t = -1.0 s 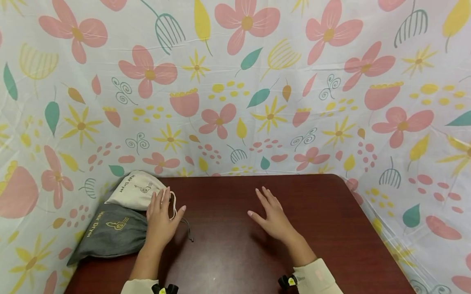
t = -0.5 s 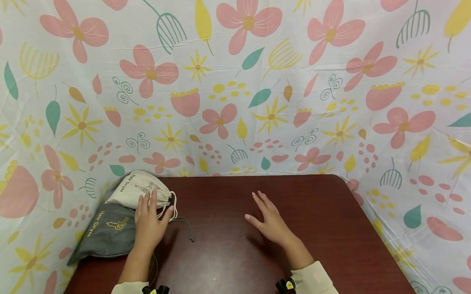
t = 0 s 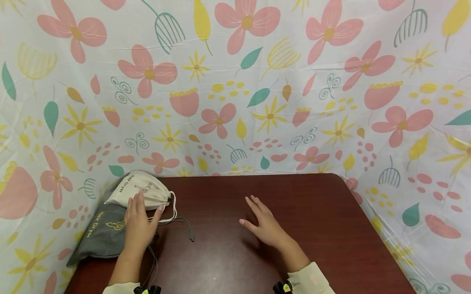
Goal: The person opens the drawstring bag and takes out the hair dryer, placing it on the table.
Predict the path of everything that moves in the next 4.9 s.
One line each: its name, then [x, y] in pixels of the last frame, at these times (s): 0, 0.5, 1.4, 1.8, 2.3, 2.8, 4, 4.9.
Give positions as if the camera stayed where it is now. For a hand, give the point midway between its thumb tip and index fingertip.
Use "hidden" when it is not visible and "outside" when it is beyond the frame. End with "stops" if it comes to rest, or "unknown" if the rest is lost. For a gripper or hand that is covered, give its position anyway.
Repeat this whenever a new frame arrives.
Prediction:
dark gray drawstring bag: [115, 233] [115, 233] [115, 233] [117, 231] [117, 231] [119, 232] [126, 238] [130, 239]
left hand: [158, 200] [145, 203] [124, 211] [119, 214] [116, 216] [117, 219] [123, 225] [114, 226]

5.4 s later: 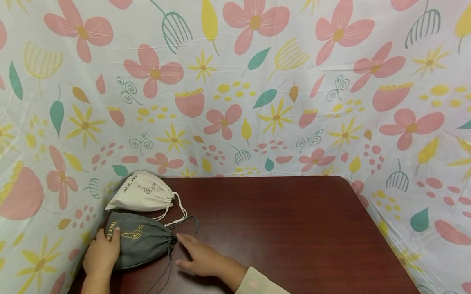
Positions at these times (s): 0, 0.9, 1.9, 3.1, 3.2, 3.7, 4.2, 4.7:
dark gray drawstring bag: [134, 241] [133, 241] [135, 239] [165, 221] [167, 220] [180, 218] [189, 217] [197, 219]
left hand: [117, 228] [117, 230] [116, 228] [145, 212] [148, 212] [164, 208] [175, 205] [187, 203]
right hand: [184, 248] [180, 246] [184, 243] [214, 223] [215, 224] [227, 228] [235, 232] [242, 230]

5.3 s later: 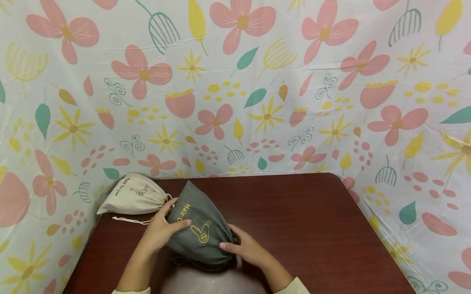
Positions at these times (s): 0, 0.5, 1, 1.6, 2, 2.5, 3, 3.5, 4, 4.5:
dark gray drawstring bag: [199, 228] [202, 233] [208, 228] [222, 216] [226, 214] [231, 211] [233, 208] [233, 206] stops
left hand: [193, 207] [198, 210] [199, 200] [201, 209] [214, 224] [227, 235] [233, 234] [235, 231] [233, 227] [233, 225]
right hand: [229, 234] [224, 250] [228, 246] [237, 234] [238, 230] [240, 225] [241, 220] [241, 216] [239, 218] [239, 222]

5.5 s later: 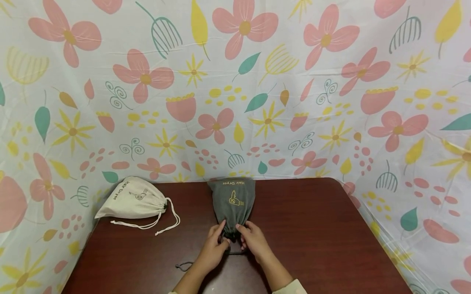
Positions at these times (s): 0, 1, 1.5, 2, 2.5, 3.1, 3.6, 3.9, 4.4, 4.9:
left hand: [235, 229] [223, 229] [218, 232] [218, 232] [225, 229] [231, 229] [235, 229] stops
right hand: [249, 222] [257, 223] [265, 228] [269, 230] [268, 229] [260, 231] [248, 229] stops

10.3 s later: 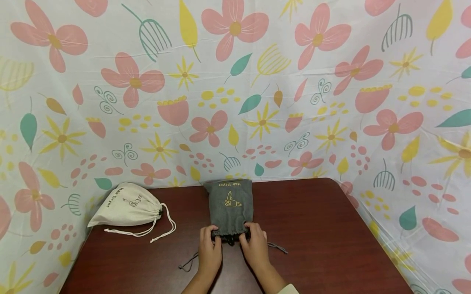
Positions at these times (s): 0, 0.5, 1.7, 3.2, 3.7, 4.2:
left hand: [225, 232] [224, 231] [222, 231] [217, 231] [216, 232] [219, 233]
right hand: [251, 229] [253, 229] [257, 229] [263, 227] stops

